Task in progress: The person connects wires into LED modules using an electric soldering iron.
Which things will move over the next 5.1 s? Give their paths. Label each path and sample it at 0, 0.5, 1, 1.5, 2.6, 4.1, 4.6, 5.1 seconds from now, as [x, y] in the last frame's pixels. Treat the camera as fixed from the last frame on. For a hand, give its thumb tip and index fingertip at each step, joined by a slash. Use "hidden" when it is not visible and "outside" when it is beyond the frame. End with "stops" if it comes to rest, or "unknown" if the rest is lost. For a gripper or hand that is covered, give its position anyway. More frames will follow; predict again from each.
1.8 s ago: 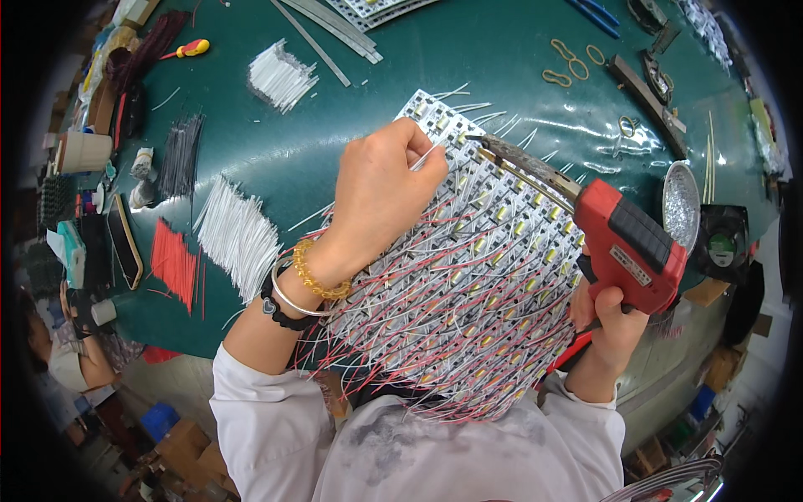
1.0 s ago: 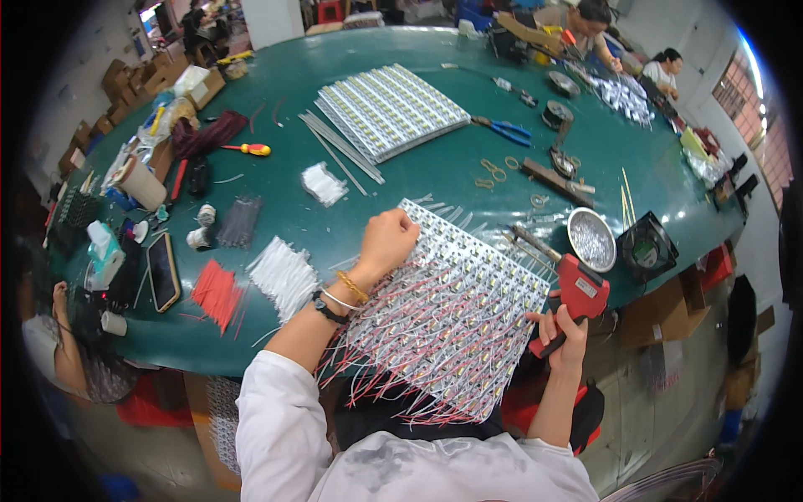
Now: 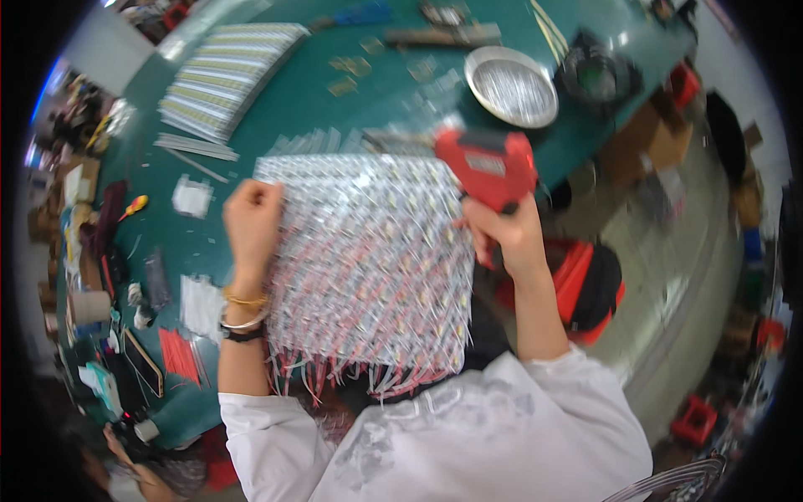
red soldering gun: [487, 163] [422, 190] [440, 203] [504, 189] [452, 164] [476, 185] [485, 183] [474, 184]
left hand: [275, 186]/[271, 199] [231, 191]/[232, 207] [237, 206]/[236, 215] [305, 219]/[300, 212] [305, 204]/[299, 214] [301, 204]/[295, 217] [315, 202]/[307, 209] [317, 206]/[311, 213]
right hand: [467, 206]/[467, 193] [421, 245]/[436, 213] [427, 247]/[439, 214] [476, 227]/[476, 201] [441, 208]/[448, 180] [456, 232]/[463, 199] [472, 238]/[481, 194] [461, 237]/[472, 202]

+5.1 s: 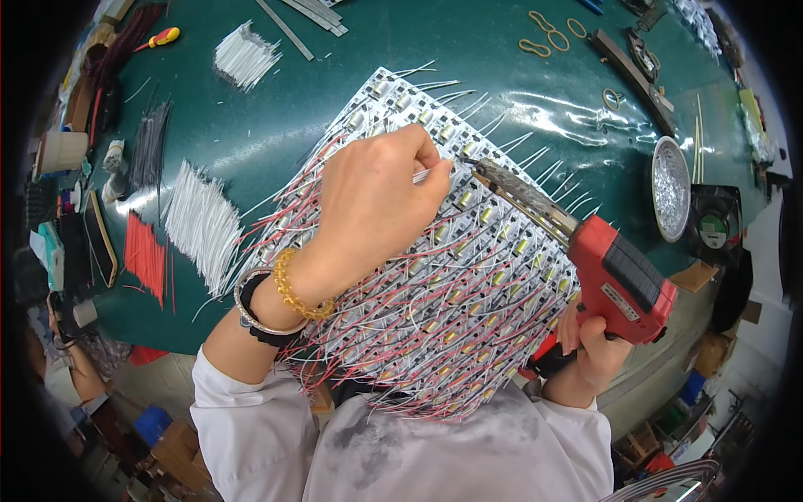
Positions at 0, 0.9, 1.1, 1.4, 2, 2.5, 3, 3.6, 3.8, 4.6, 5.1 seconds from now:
red soldering gun: [617, 276] [627, 283] [626, 284] [644, 305] [626, 312] [621, 304] [636, 314] [618, 307] [617, 305] [621, 318] [624, 326]
small bunch of white wires: [423, 174] [421, 172] [420, 170] [408, 146] [442, 192] [439, 182] [468, 166] [470, 173] [470, 171] [470, 172] [467, 204]
left hand: [439, 166]/[422, 167] [439, 166]/[419, 167] [441, 165]/[419, 165] [434, 143]/[420, 143] [465, 179]/[446, 182] [461, 177]/[444, 183] [458, 170]/[449, 171] [464, 180]/[450, 184] [465, 178]/[450, 184] [464, 177]/[446, 180] [483, 200]/[469, 198]
right hand: [589, 328]/[591, 275] [584, 326]/[593, 278] [584, 327]/[595, 277] [613, 342]/[611, 283] [598, 359]/[597, 295] [593, 352]/[589, 298] [611, 361]/[597, 296] [591, 355]/[587, 300] [581, 353]/[587, 298] [585, 359]/[591, 301] [600, 367]/[591, 311]

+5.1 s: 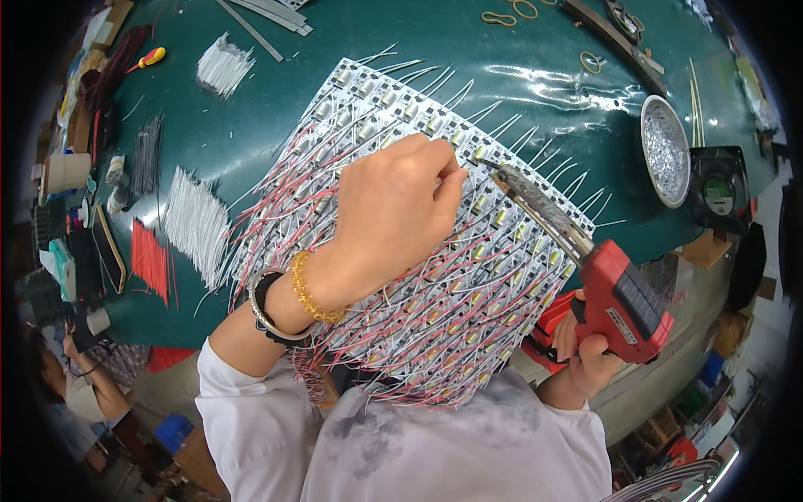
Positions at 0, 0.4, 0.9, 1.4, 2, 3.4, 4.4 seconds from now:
red soldering gun: [624, 300] [611, 303] [631, 314] [641, 320] [619, 310] [645, 320] [644, 340]
small bunch of white wires: [442, 181] [440, 184] [440, 177] [452, 186] [466, 197] hidden hidden
few white wires: hidden hidden hidden hidden hidden [197, 203] [481, 213]
left hand: [458, 175]/[443, 175] [455, 174]/[439, 176] [456, 170]/[439, 172] [485, 185]/[475, 184] [473, 184]/[462, 186] [199, 206]/[193, 201] [492, 204]/[475, 210]
right hand: [597, 346]/[588, 286] [586, 342]/[584, 288] [593, 352]/[597, 289] [617, 361]/[606, 296] [594, 349]/[587, 307] [622, 350]/[615, 293] [621, 385]/[611, 314]

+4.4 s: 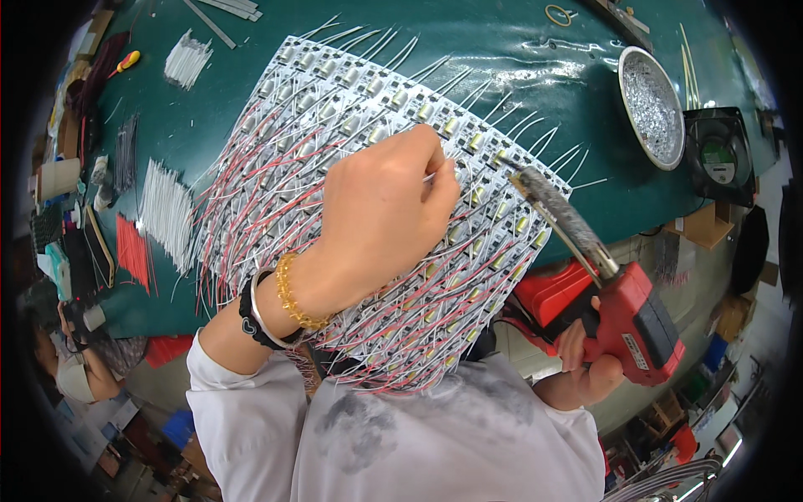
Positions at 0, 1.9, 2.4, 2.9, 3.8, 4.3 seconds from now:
few white wires: [433, 178] [477, 180] [463, 192] [475, 191] [497, 190] [476, 207]
left hand: [445, 167]/[427, 175] [473, 186]/[455, 191] [473, 186]/[455, 191] [464, 177]/[452, 182] [494, 196]/[477, 204] [493, 196]/[476, 201]
right hand: [608, 375]/[599, 291] [608, 368]/[593, 300] [605, 369]/[603, 303] [603, 372]/[604, 303] [608, 375]/[605, 316] [611, 376]/[606, 327]

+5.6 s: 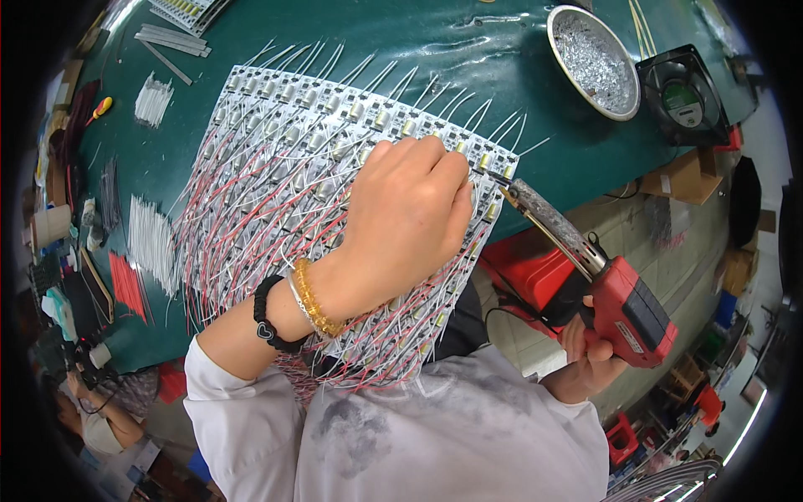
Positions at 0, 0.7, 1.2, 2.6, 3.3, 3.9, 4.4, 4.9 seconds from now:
red soldering gun: hidden [642, 262] [647, 288] [624, 318] [621, 324] [661, 313] [773, 301] hidden
white wire: hidden [150, 232] [134, 236] [465, 227] hidden hidden hidden hidden
small bunch of red wires: hidden hidden hidden hidden hidden hidden [127, 243] [106, 256]
left hand: [459, 186]/[450, 192] [151, 232]/[146, 231] [140, 234]/[135, 233] [469, 219]/[458, 223] unknown

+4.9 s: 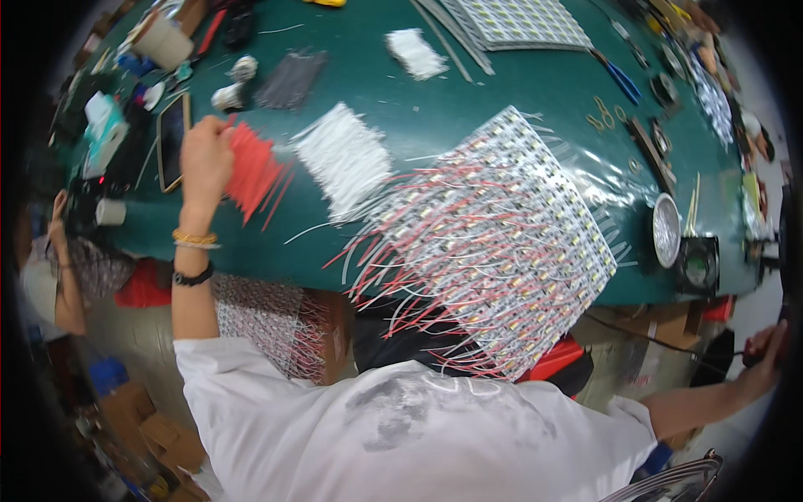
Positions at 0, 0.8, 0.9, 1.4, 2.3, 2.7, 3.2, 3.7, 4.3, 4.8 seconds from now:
red soldering gun: hidden [657, 203] [641, 202] [616, 204] [624, 212] [645, 223] [618, 224] [615, 224] [624, 226] [634, 241]
small bunch of red wires: [231, 123] [499, 122] [491, 124] [484, 126] [483, 126] [508, 130] [496, 135] [496, 135] [496, 132] [513, 149]
left hand: [226, 130]/[222, 130] [503, 128]/[489, 129] [499, 128]/[483, 130] [495, 126]/[481, 131] [495, 127]/[481, 132] [518, 128]/[499, 133] [506, 144]/[492, 149] [507, 143]/[492, 146] [505, 139]/[489, 144] [519, 153]/[506, 153]

